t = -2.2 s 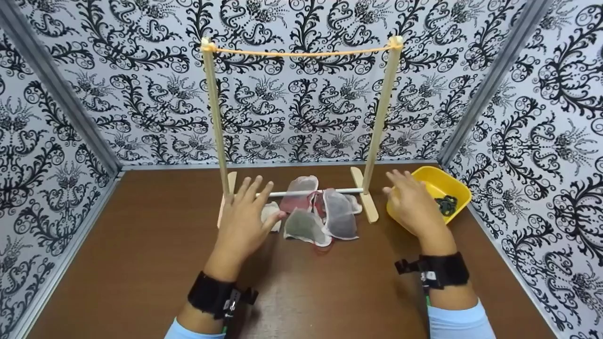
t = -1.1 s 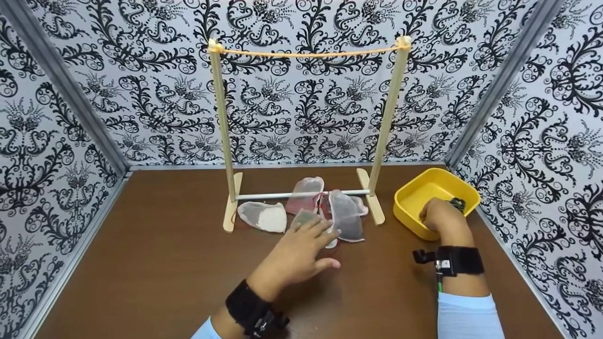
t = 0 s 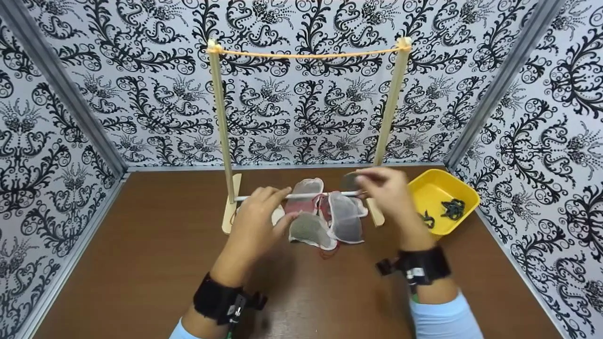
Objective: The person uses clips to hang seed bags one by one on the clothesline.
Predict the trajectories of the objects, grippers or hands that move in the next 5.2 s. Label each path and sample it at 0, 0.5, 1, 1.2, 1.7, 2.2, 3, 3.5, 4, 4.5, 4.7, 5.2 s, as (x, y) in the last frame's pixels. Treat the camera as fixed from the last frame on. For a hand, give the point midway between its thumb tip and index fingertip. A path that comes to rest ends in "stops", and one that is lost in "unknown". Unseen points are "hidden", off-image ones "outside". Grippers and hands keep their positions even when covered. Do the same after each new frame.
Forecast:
mesh bag of fine black seeds: (346, 218) (346, 218) (346, 218) (343, 220) (340, 217) (360, 147) (384, 89) (377, 90) (373, 93) (365, 104) (363, 108) (358, 116)
dark green clip: (350, 181) (304, 204) (298, 207) (294, 209) (288, 204) (305, 130) (365, 51) (369, 58) (367, 58) (364, 79) stops
left hand: (298, 205) (300, 209) (293, 213) (289, 215) (280, 211) (290, 134) (346, 51) (352, 53) (356, 56) (340, 95) (307, 135) (234, 204)
right hand: (359, 179) (312, 202) (340, 194) (352, 199) (348, 204) (371, 136) (391, 78) (386, 77) (383, 79) (377, 91) (375, 98) (373, 109)

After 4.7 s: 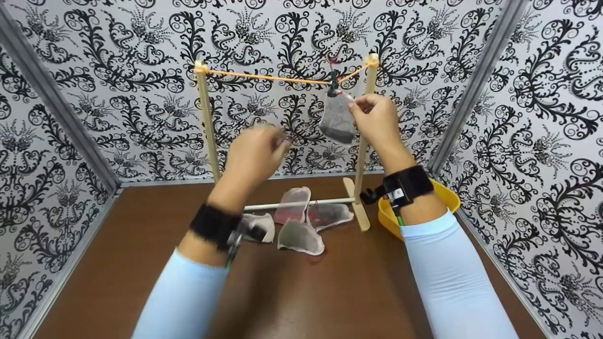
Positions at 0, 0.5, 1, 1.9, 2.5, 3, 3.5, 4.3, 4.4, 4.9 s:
dark green clip: hidden hidden hidden hidden hidden (359, 177) (313, 194) (282, 218) stops
left hand: (288, 145) (223, 214) (219, 237) (219, 239) (219, 239) (217, 240) (225, 223) (279, 217) (283, 219) (278, 223)
right hand: (351, 109) (350, 119) (371, 144) (407, 225) (406, 209) (360, 181) (315, 197) (286, 224) stops

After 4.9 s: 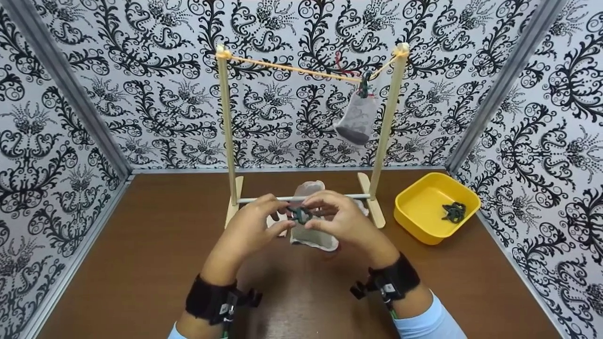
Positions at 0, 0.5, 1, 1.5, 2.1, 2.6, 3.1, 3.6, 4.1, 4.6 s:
mesh bag of green seeds: (313, 236) (312, 232) (317, 232) (325, 220) (334, 196) (340, 136) (334, 119) (325, 111) (328, 115) (326, 123)
dark green clip: (301, 216) (284, 206) (279, 206) (277, 204) (276, 196) (288, 111) (314, 70) (319, 84) (322, 84) (323, 94)
left hand: (295, 218) (277, 212) (271, 210) (267, 205) (266, 194) (281, 114) (308, 71) (312, 80) (316, 85) (318, 97)
right hand: (306, 219) (336, 243) (336, 232) (326, 206) (337, 170) (346, 115) (343, 95) (336, 87) (334, 89) (334, 99)

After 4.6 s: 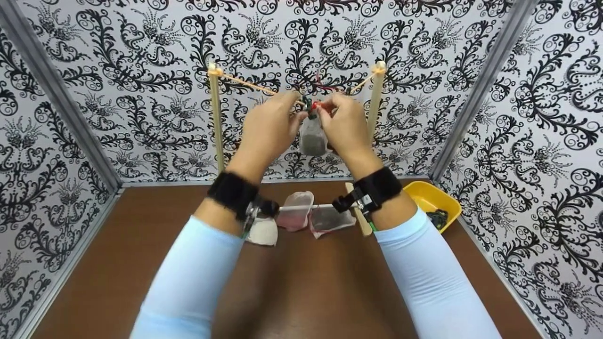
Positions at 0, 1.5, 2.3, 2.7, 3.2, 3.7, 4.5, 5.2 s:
dark green clip: hidden hidden hidden hidden (386, 192) (326, 197) (283, 223) (287, 224)
left hand: (304, 111) (225, 234) (225, 236) (224, 235) (223, 234) (256, 214) (286, 225) (283, 228)
right hand: (319, 112) (409, 187) (431, 228) (424, 220) (387, 187) (329, 196) (291, 220) (294, 221)

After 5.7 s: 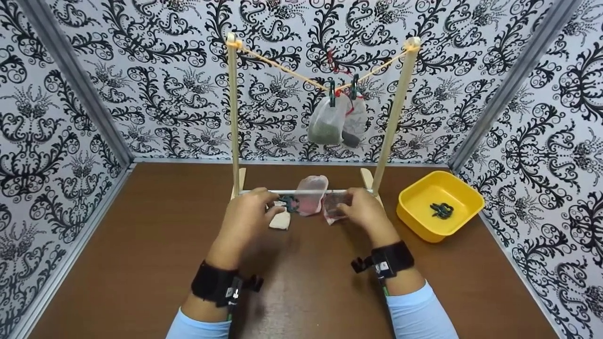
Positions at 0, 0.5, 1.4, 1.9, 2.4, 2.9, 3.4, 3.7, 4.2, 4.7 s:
mesh bag of large dark seeds: (335, 207) (341, 206) (354, 197) (330, 163) (308, 123) (304, 115) (308, 116) (309, 118) (306, 117) (299, 126)
dark green clip: (288, 202) (282, 202) (282, 196) (277, 137) (287, 76) (293, 74) (297, 77) (298, 80) (300, 83) (300, 91)
left hand: (282, 208) (274, 206) (273, 200) (271, 140) (276, 76) (284, 71) (284, 75) (287, 77) (293, 86) (276, 123)
right hand: (342, 204) (359, 208) (362, 184) (340, 146) (315, 98) (312, 86) (313, 86) (312, 87) (312, 87) (312, 100)

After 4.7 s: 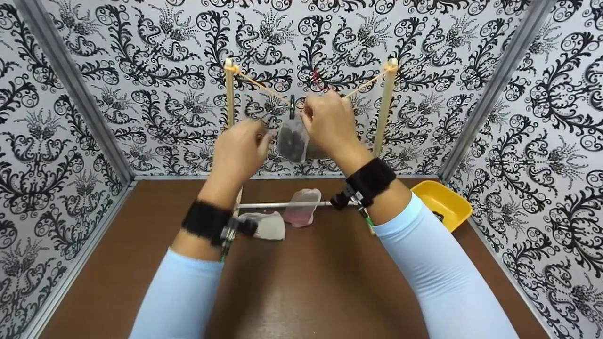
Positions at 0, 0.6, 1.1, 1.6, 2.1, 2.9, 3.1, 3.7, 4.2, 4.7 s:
dark green clip: hidden hidden hidden hidden hidden (380, 190) (355, 189) (310, 200) (305, 209) (302, 214)
left hand: (270, 138) (236, 211) (235, 228) (235, 231) (234, 233) (243, 216) (259, 207) (287, 208) (297, 214) (299, 220)
right hand: (303, 117) (355, 116) (420, 164) (435, 215) (432, 226) (379, 195) (355, 192) (316, 201) (313, 207) (309, 212)

